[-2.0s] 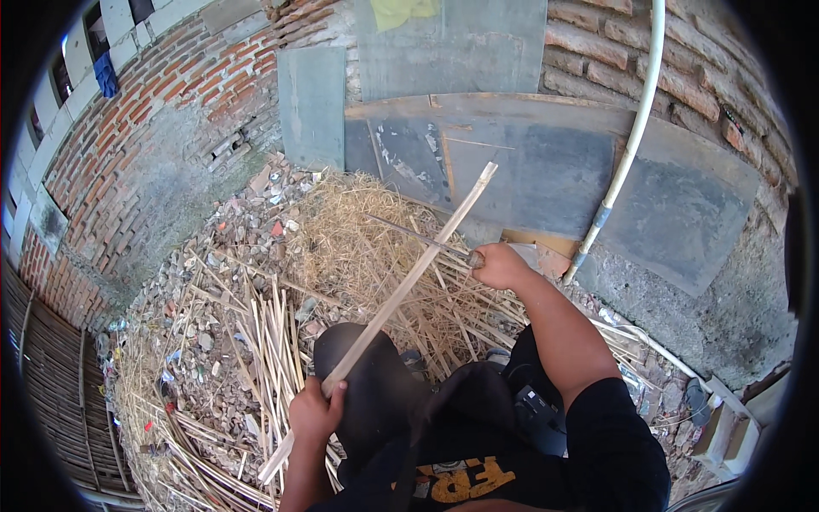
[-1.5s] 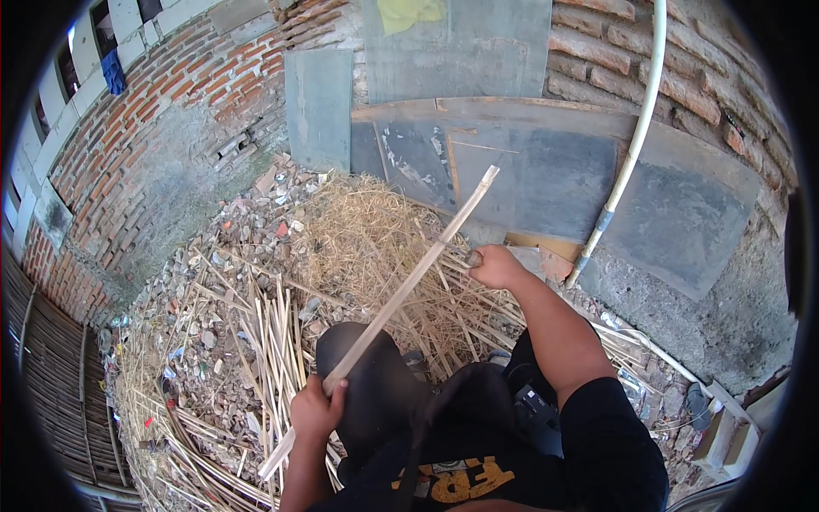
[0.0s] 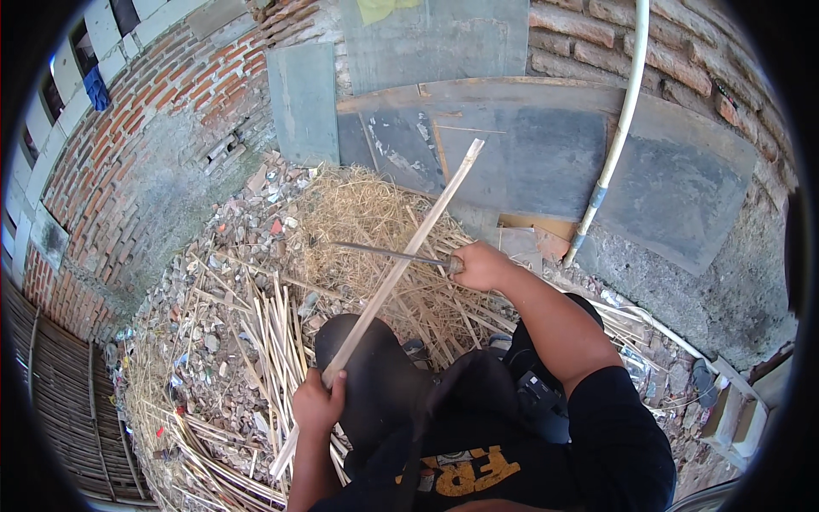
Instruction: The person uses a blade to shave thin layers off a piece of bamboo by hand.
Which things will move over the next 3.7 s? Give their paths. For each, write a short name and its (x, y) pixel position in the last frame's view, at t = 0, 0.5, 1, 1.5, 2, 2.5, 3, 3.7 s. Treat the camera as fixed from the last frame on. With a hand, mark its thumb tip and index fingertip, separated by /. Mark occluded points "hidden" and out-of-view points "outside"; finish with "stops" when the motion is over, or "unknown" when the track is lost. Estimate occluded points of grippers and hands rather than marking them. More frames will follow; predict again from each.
long knife with wooden handle: (407, 256) (440, 226) (392, 286) (409, 246) (401, 269) (407, 257) (409, 245) (404, 257)
right hand: (458, 277)/(457, 268) (472, 255)/(474, 245) (452, 288)/(448, 280) (459, 273)/(459, 265) (459, 281)/(455, 270) (456, 277)/(459, 267) (463, 271)/(459, 262) (455, 277)/(456, 265)

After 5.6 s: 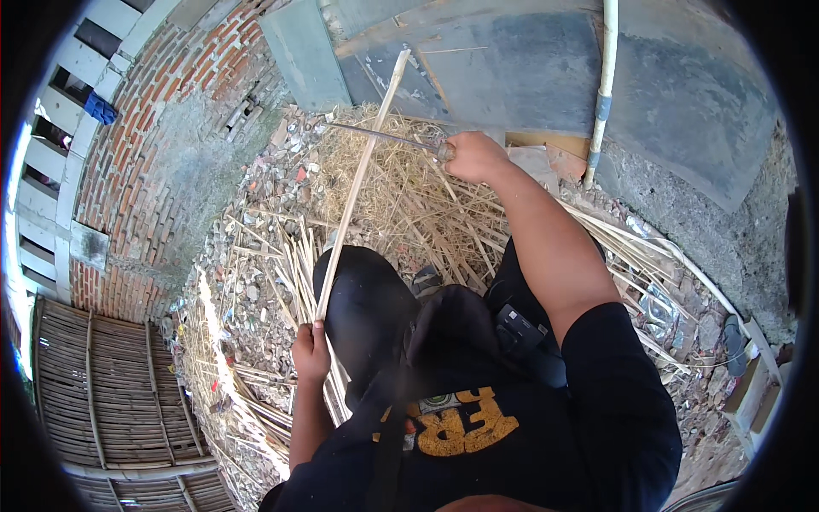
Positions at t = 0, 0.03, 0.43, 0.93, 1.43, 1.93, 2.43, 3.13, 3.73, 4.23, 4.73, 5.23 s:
long flat bamboo strip: (343, 230) (341, 230) (327, 219) (386, 211) (383, 219) (394, 212) (393, 223) (396, 236) (389, 220) (396, 230) stops
long knife with wooden handle: (394, 138) (394, 136) (413, 111) (422, 134) (394, 180) (392, 182) (394, 198) (399, 199) (410, 161) (400, 188) (397, 205) (395, 214)
left hand: (317, 318)/(318, 332) (316, 323)/(316, 337) (306, 323)/(312, 341) (345, 292)/(345, 307) (350, 289)/(346, 306) (356, 288)/(352, 300) (352, 296)/(346, 309) (352, 309)/(347, 320) (352, 305)/(348, 315) (354, 308)/(345, 321) (351, 305)/(345, 317) (351, 303)/(347, 314)
right hand: (454, 163)/(450, 147) (455, 162)/(450, 146) (469, 149)/(467, 123) (470, 165)/(479, 147) (446, 196)/(446, 180) (448, 196)/(447, 186) (456, 197)/(453, 186) (458, 205)/(457, 196) (458, 197)/(462, 186) (455, 197)/(457, 187) (459, 204)/(457, 193) (456, 210)/(453, 198)

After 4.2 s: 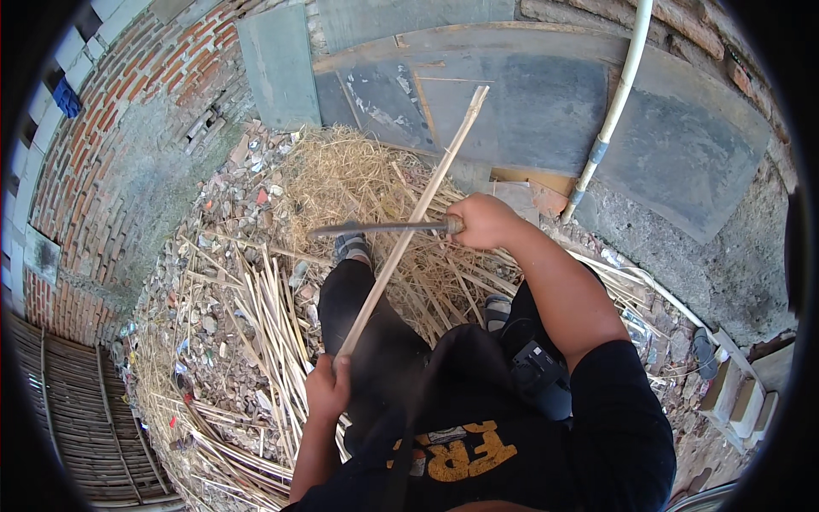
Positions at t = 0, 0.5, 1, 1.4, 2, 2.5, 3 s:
long knife with wooden handle: (394, 227) (391, 245) (389, 255) (391, 241) (402, 210) (413, 207) (398, 210)
right hand: (454, 238)/(455, 227) (459, 246)/(455, 234) (456, 252)/(451, 239) (451, 245)/(454, 232) (463, 228)/(464, 213) (473, 223)/(480, 211) (464, 232)/(463, 218)

